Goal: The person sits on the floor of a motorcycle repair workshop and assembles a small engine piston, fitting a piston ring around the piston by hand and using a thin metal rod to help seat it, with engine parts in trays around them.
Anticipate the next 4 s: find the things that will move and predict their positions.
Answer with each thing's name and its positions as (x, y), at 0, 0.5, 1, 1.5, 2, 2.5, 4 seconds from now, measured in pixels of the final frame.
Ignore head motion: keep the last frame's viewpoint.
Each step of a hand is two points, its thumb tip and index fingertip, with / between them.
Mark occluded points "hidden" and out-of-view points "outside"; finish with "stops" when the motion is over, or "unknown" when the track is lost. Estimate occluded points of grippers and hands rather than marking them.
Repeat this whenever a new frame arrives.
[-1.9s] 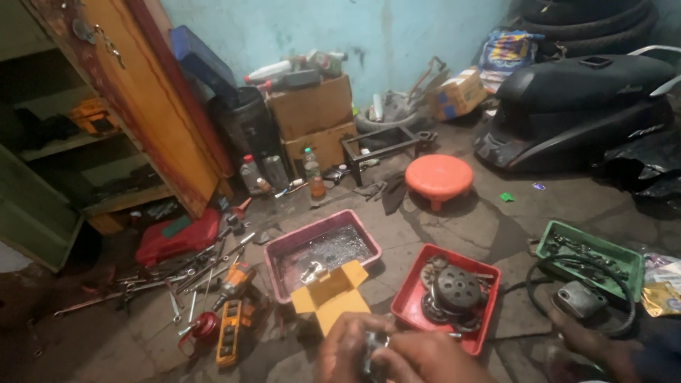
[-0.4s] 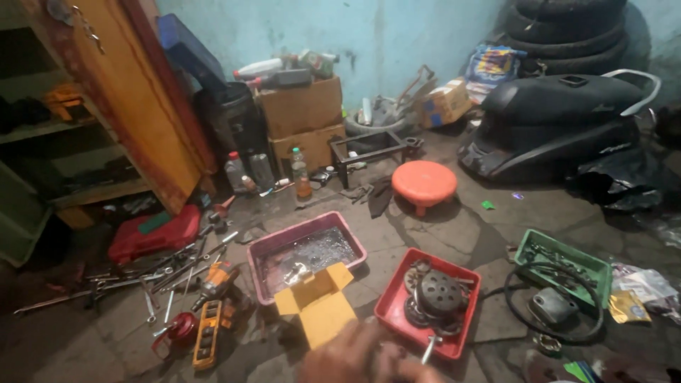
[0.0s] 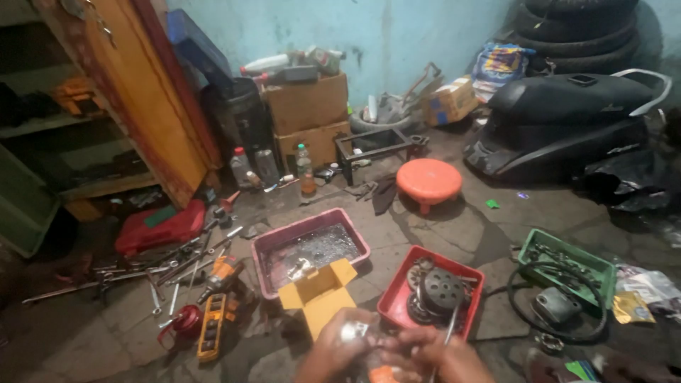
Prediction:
silver engine piston: (355, 336) (367, 350) (378, 355) (357, 349) (344, 317) (351, 312) (334, 305)
green-handled thin screwdriver: (448, 335) (446, 341) (437, 335) (428, 312) (419, 289) (409, 302) (397, 311)
left hand: (369, 344)/(371, 322) (388, 350)/(385, 331) (392, 353)/(393, 335) (372, 350)/(373, 335) (355, 327)/(344, 286) (335, 285)/(337, 288) (343, 308)/(328, 280)
right hand: (418, 356)/(401, 340) (423, 345)/(382, 315) (405, 353)/(386, 331) (392, 357)/(384, 344) (378, 310)/(375, 304) (367, 317)/(366, 305) (373, 330)/(359, 312)

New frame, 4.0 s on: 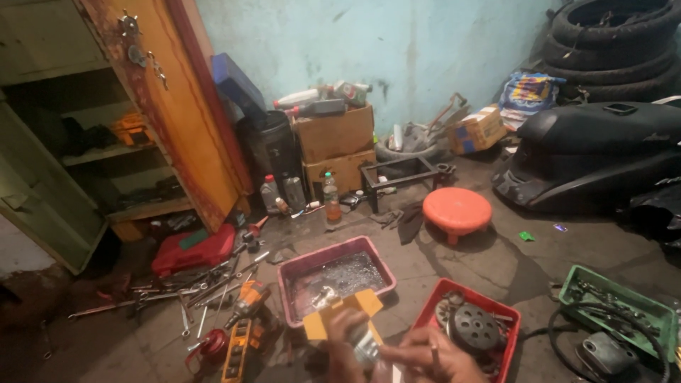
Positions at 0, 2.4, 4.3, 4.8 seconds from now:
silver engine piston: (366, 346) (388, 370) (405, 378) (404, 377)
left hand: (376, 350)/(360, 318) outside/(401, 368) (411, 365)/(404, 349) (418, 370)/(403, 348)

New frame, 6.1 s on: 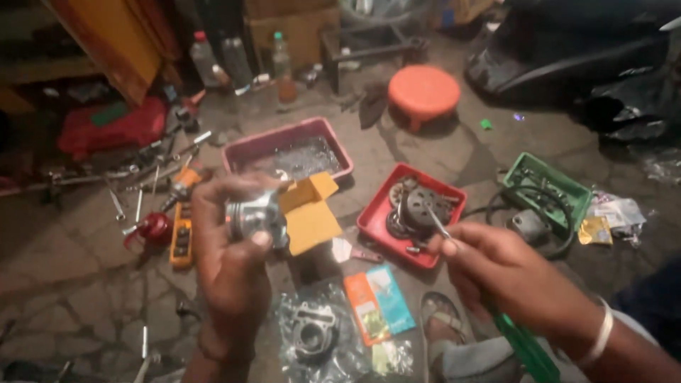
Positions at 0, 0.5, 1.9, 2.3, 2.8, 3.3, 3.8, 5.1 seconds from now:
silver engine piston: (256, 221) (245, 185) hidden (356, 208) (347, 212) (345, 211) (338, 209) (332, 218)
green-handled thin screwdriver: (492, 306) hidden hidden (459, 154) (440, 196) (430, 186) (426, 182) (406, 215)
left hand: (261, 241)/(249, 187) (247, 196)/(236, 156) unknown
right hand: (439, 245)/(428, 253) (375, 298)/(379, 292) unknown

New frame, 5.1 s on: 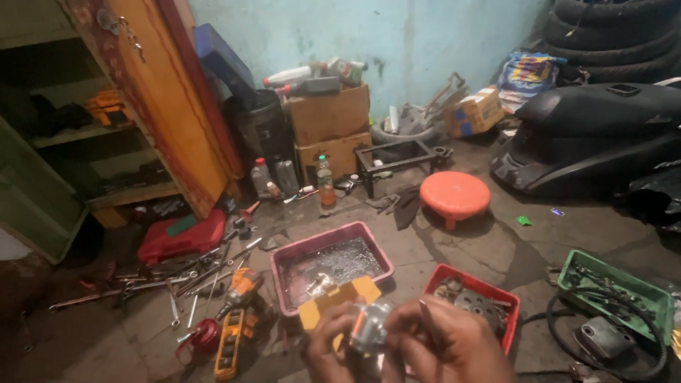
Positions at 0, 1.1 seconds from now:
silver engine piston: (369, 328) (343, 312)
left hand: (376, 338)/(348, 323) (347, 327)/(313, 286)
right hand: (396, 338)/(393, 337) (381, 351)/(362, 320)

